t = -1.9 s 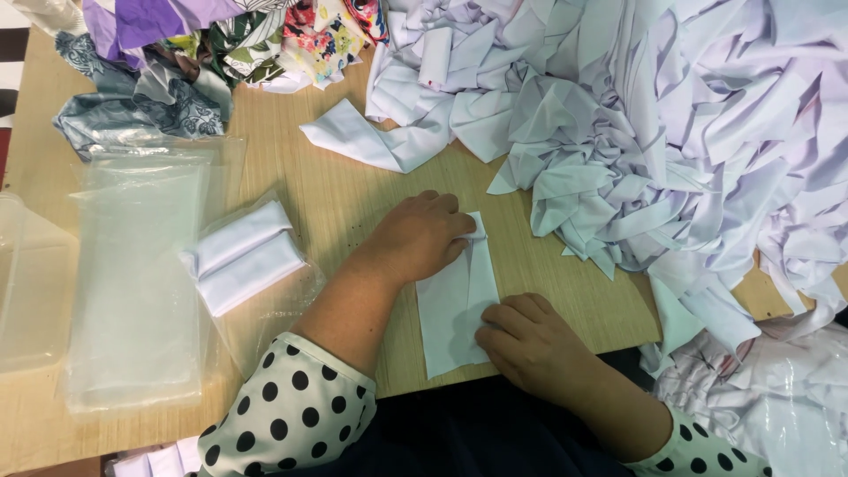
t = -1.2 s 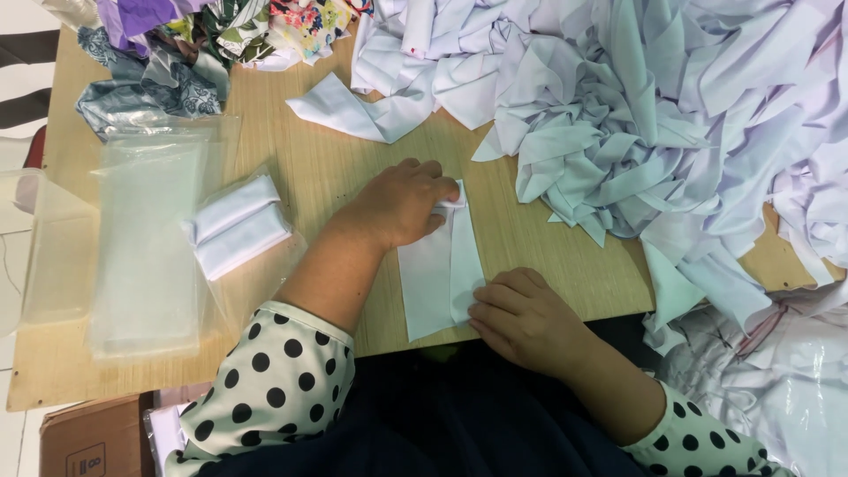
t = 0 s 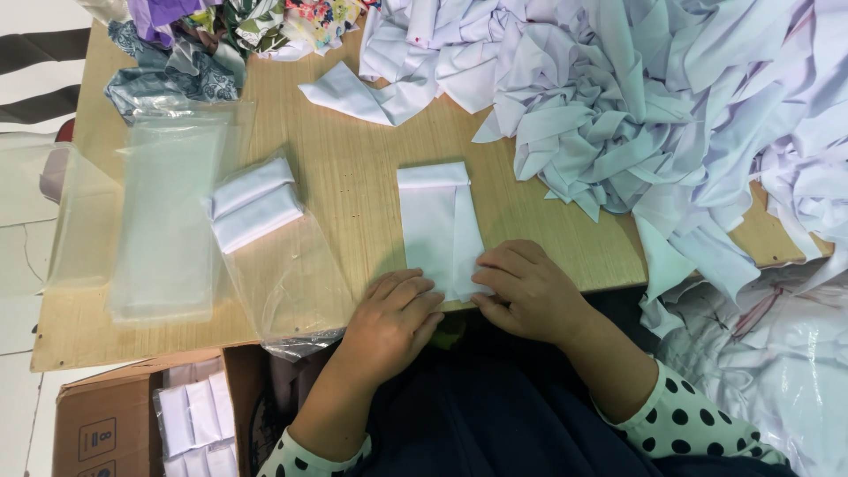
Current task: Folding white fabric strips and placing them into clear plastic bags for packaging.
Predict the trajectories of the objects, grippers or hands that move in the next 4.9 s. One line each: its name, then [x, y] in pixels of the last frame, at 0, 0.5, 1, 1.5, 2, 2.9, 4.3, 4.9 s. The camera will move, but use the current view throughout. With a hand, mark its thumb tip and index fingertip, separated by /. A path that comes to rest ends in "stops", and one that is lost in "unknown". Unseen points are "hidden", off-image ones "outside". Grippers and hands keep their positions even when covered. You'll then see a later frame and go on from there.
white fabric strip: [439, 235] [437, 234] [434, 241] [437, 257] stops
left hand: [440, 312]/[441, 295] [436, 309]/[434, 304] [431, 306]/[437, 313] [425, 321]/[434, 321] [439, 318]/[444, 314] [431, 301]/[436, 303] [417, 279]/[422, 276] [438, 286]/[440, 287]
right hand: [471, 294]/[478, 283] [472, 292]/[476, 289] [465, 315]/[468, 296] [479, 315]/[474, 313] [475, 287]/[469, 273] [475, 303]/[475, 296] [471, 277]/[476, 272] [473, 295]/[475, 277]

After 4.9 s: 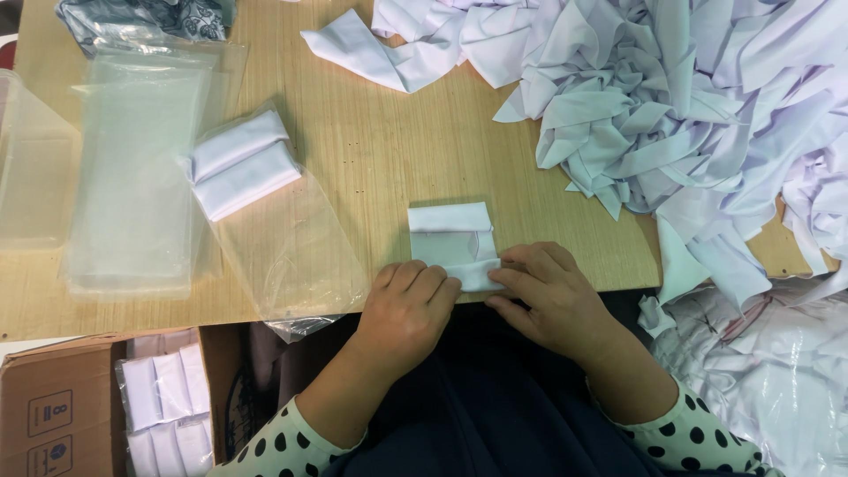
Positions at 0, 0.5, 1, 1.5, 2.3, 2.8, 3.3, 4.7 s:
white fabric strip: [453, 246] [455, 256] [453, 253] [455, 252] [449, 255] [450, 261] [452, 275] [466, 292]
left hand: [453, 282]/[454, 283] [445, 285]/[453, 275] [476, 300]/[484, 282] [480, 315]/[483, 280] [473, 306]/[481, 276] [472, 305]/[478, 273] [455, 308]/[458, 285] [440, 305]/[445, 298]
right hand: [488, 293]/[492, 275] [495, 279]/[493, 265] [485, 265]/[490, 255] [486, 272]/[494, 265] [476, 245]/[476, 217] [482, 255]/[479, 249] [481, 270]/[481, 279] [485, 311]/[480, 302]

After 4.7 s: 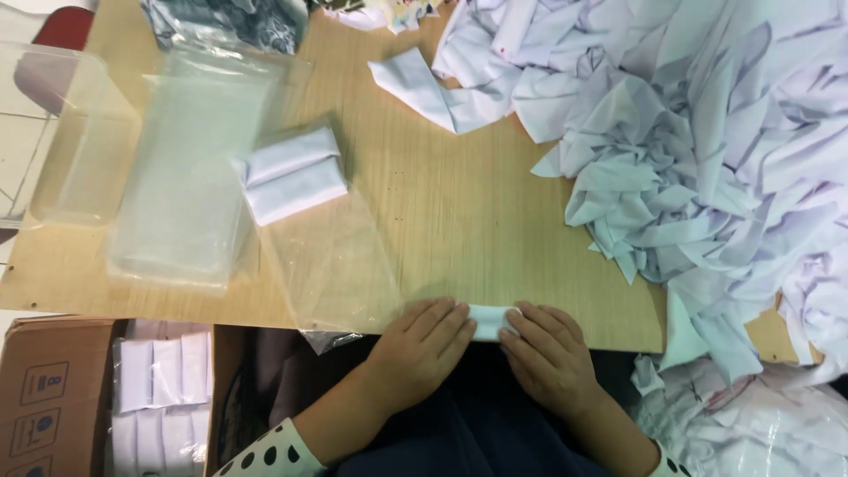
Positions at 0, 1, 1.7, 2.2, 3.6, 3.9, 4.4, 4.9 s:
white fabric strip: [490, 322] [480, 332] [482, 358] [386, 329] [390, 304] [391, 305] [384, 299] [375, 289]
clear plastic bag with folded fabric: [315, 231] [312, 225] [328, 222] [333, 208] [326, 216] stops
left hand: [465, 332]/[471, 325] [338, 336]/[327, 323] [354, 314]/[353, 318] [373, 296]/[367, 297] [354, 317]/[340, 329] [349, 328]/[337, 333] [347, 329]/[343, 333] [341, 332]/[344, 334]
right hand: [503, 343]/[501, 334] [486, 336]/[485, 338] [501, 341]/[498, 343] [396, 323]/[391, 328] [381, 325]/[377, 310] [392, 345]/[380, 322] [386, 364]/[381, 324] [371, 374]/[374, 319]

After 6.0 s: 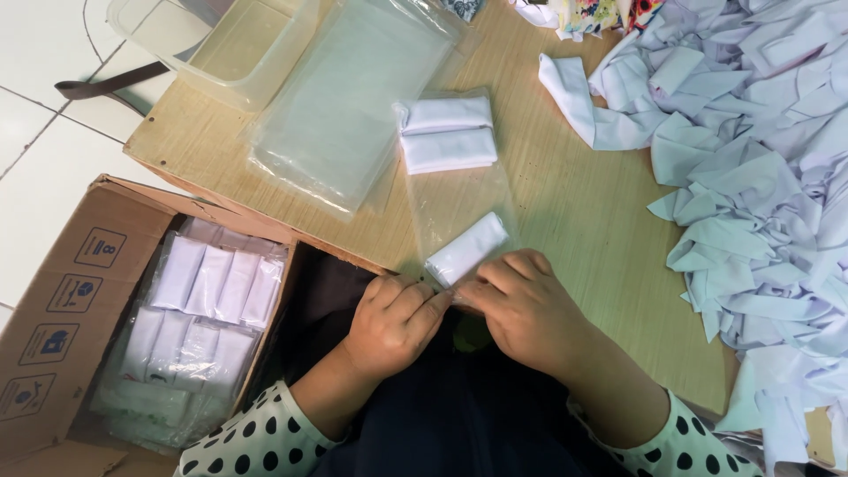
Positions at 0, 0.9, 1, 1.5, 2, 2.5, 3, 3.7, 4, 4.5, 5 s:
white fabric strip: [466, 249] [465, 228] [464, 222] [465, 225] [466, 209] [456, 198] [456, 191] [442, 179] stops
clear plastic bag with folded fabric: [454, 193] [461, 198] [459, 196] [460, 196] [459, 192] [456, 202] [451, 195] [421, 187] [414, 174] stops
left hand: [446, 297]/[447, 296] [446, 287]/[448, 289] [447, 292]/[449, 290] [464, 316]/[445, 295] [462, 284]/[468, 275] [455, 285]/[465, 280] [458, 286]/[469, 276] [480, 310]/[480, 289] [602, 349]/[612, 332] [710, 222]/[714, 219] [681, 209]/[695, 207]
right hand: [483, 294]/[472, 298] [454, 270]/[443, 247] [471, 254]/[444, 244] [470, 277]/[469, 257] [477, 242]/[463, 231] [477, 242]/[467, 219] [450, 252]/[441, 215] [479, 244]/[479, 223] [541, 229]/[545, 223] [668, 189]/[667, 174] [679, 184]/[705, 160]

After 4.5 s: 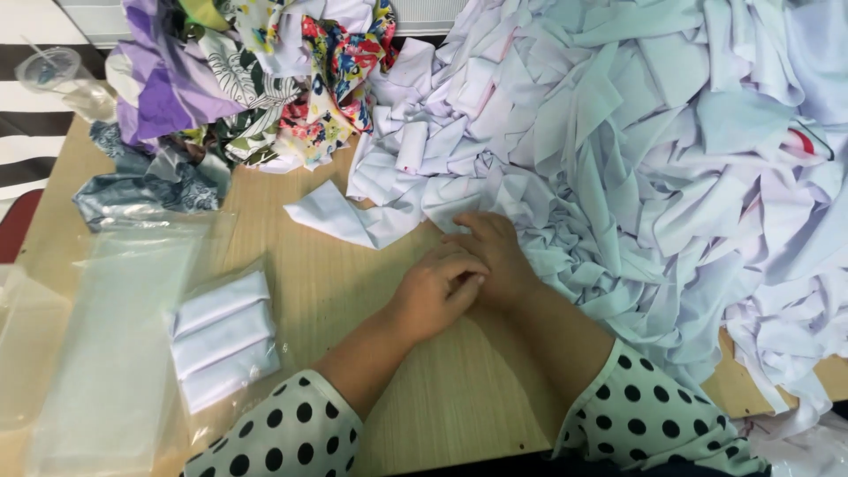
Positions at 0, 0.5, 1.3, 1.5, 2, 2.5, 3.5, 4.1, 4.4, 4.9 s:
white fabric scrap: [454, 201] [454, 201] [455, 252] [454, 250] [458, 221] [460, 214] [450, 228] [441, 237] stops
small white fabric scrap: hidden hidden hidden hidden hidden hidden [443, 167] [419, 170] [417, 170] [411, 193]
left hand: [483, 275]/[488, 268] [459, 273]/[467, 266] [427, 241]/[434, 226] [423, 239]/[431, 225] [463, 282]/[462, 251] [453, 260]/[456, 236] [453, 271]/[448, 239] [431, 248]/[433, 223] [426, 242]/[428, 217] [420, 238]/[413, 220]
right hand: [446, 256]/[441, 242] [465, 236]/[470, 209] [434, 286]/[434, 285] [427, 291]/[431, 265] [480, 199]/[477, 187] [488, 160]/[487, 155] [444, 202]/[455, 194] [425, 174]/[424, 172] [438, 176]/[437, 175] [426, 207]/[428, 215]

